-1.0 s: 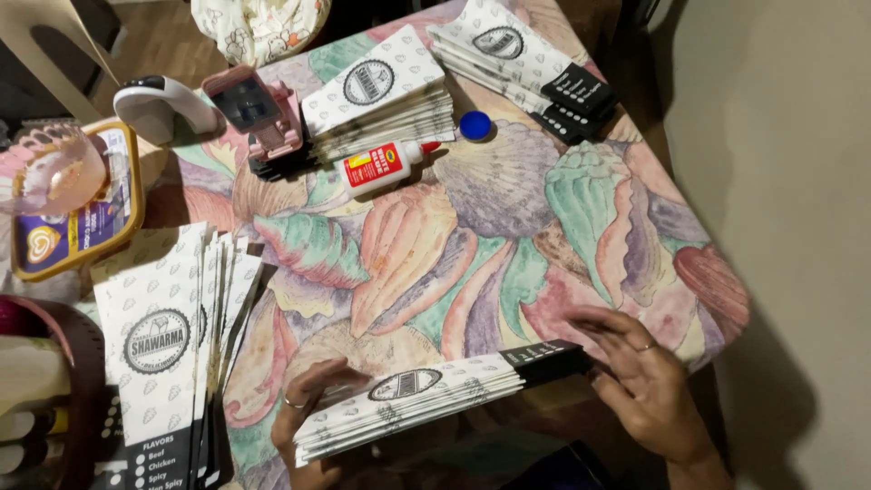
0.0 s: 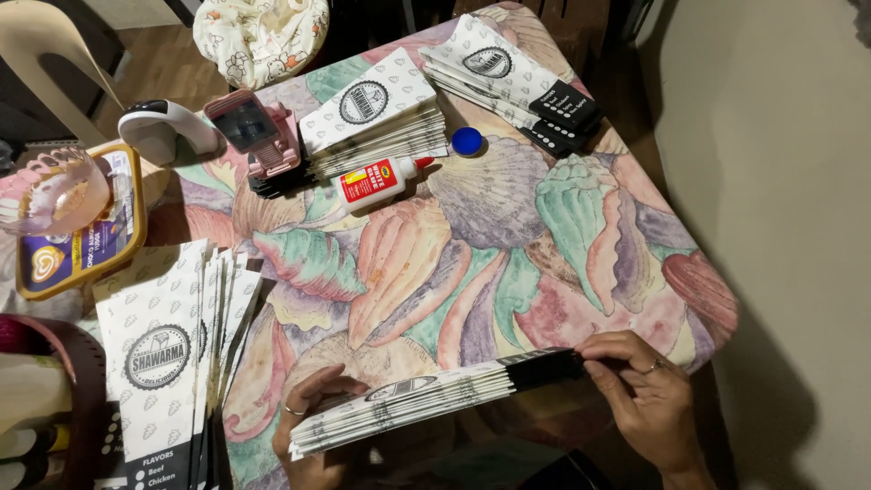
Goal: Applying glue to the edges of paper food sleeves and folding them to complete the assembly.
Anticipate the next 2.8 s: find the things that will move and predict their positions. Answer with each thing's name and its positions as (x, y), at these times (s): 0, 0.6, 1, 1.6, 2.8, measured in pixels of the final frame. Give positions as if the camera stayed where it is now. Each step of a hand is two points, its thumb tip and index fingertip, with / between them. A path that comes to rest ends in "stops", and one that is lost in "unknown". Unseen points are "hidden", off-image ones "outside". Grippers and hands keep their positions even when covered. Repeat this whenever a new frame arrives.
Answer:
left hand: (366, 415)/(337, 367) (363, 409)/(335, 364) (345, 455)/(333, 360) (354, 402)/(337, 358) (377, 406)/(338, 361)
right hand: (588, 363)/(583, 358) (589, 369)/(588, 367) (589, 394)/(583, 389) (569, 389)/(575, 380) (607, 365)/(598, 357)

